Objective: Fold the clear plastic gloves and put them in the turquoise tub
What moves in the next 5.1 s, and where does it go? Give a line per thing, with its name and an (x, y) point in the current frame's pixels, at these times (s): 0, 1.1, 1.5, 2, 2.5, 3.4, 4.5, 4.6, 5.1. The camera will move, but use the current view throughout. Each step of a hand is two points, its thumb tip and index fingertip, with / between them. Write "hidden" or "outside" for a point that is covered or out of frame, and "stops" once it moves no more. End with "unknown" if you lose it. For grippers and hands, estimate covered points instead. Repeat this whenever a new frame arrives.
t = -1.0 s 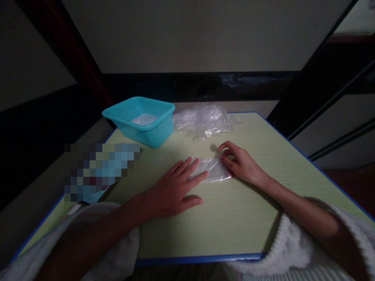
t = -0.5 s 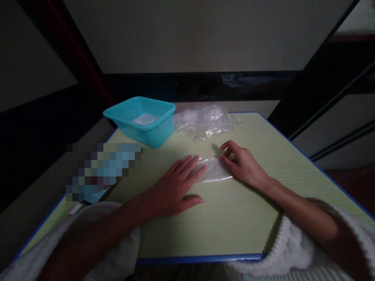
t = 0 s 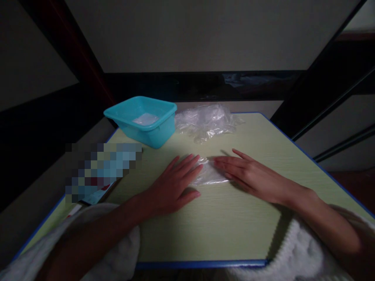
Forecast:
clear plastic glove: (207, 171) (206, 169) (207, 168) (208, 169) (203, 164) (202, 164) (203, 171) (203, 171) (207, 169)
left hand: (198, 193)/(203, 168) (196, 184)/(198, 163) (205, 200)/(205, 171) (212, 212)/(210, 175) (214, 216)/(212, 175) (219, 218)/(215, 175) (205, 206)/(198, 169) (205, 205)/(197, 169) (210, 216)/(218, 191)
right hand: (226, 175)/(212, 166) (218, 197)/(211, 156) (211, 199)/(207, 159) (207, 194)/(203, 159) (207, 198)/(203, 163) (209, 203)/(203, 163) (209, 202)/(204, 162) (209, 202)/(204, 162) (226, 160)/(216, 157)

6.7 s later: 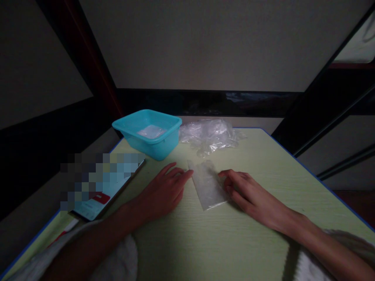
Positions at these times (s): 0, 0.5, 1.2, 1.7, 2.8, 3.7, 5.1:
left hand: (180, 185)/(193, 175) (195, 204)/(205, 199) (197, 206)/(204, 202) (200, 202)/(203, 196) (193, 198)/(202, 193) (191, 194)/(196, 168) (204, 206)/(205, 181)
right hand: (231, 188)/(219, 186) (226, 203)/(232, 208) (223, 201)/(231, 207) (225, 205)/(225, 209) (221, 205)/(216, 204) (216, 191)/(224, 194) (210, 219)/(208, 177)

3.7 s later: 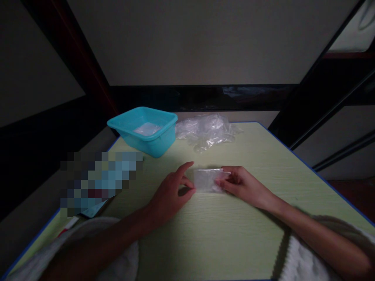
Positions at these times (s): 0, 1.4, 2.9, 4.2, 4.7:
left hand: (189, 188)/(193, 163) (201, 199)/(203, 175) (198, 208)/(199, 174) (198, 195)/(202, 172) (194, 179)/(190, 182)
right hand: (212, 184)/(221, 187) (208, 212)/(205, 171) (212, 225)/(203, 179) (215, 182)/(212, 186) (212, 167)/(213, 168)

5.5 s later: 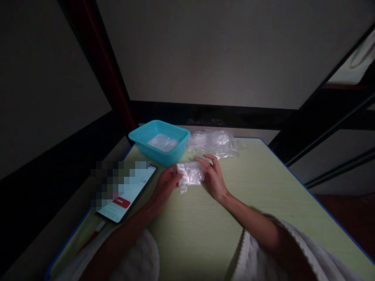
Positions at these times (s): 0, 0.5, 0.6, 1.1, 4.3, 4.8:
clear plastic glove: (190, 174) (189, 171) (187, 169) (178, 157) (164, 150) (164, 150)
left hand: (185, 174)/(184, 174) (184, 174)/(182, 174) (182, 171)/(181, 171) (177, 167)/(179, 172) unknown
right hand: (202, 163)/(203, 158) (190, 167)/(199, 154) (187, 165)/(196, 152) (179, 151)/(186, 138) (169, 155)/(166, 154) (171, 150)/(164, 152)

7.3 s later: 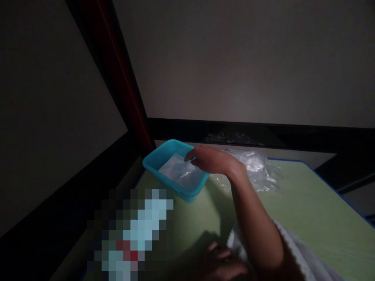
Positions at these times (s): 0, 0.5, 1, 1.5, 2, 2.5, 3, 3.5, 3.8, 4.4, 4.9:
clear plastic glove: hidden hidden hidden (246, 181) (246, 183) (252, 255) outside outside outside (269, 274) outside
left hand: outside/(247, 277) outside outside outside outside (220, 246)/(213, 226) (215, 241)/(208, 216) unknown
right hand: (193, 162)/(183, 161) (188, 167)/(181, 165) (205, 195)/(196, 192) (254, 188)/(249, 178) (252, 190)/(248, 178) outside (300, 278)/(287, 267) (274, 251)/(266, 233) (288, 241)/(298, 225) outside (299, 277)/outside

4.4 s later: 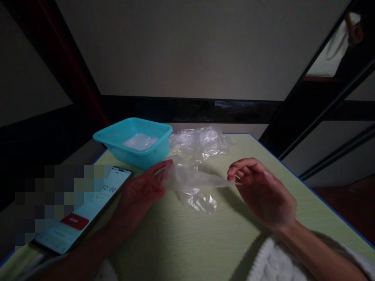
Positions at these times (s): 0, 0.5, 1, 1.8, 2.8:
clear plastic glove: (195, 184) (202, 213) (189, 206) (186, 196) (187, 188)
right hand: (262, 171)/(242, 170) (221, 188)/(220, 198) (203, 208)/(193, 184) (225, 185)/(217, 191) (206, 220)/(183, 206)

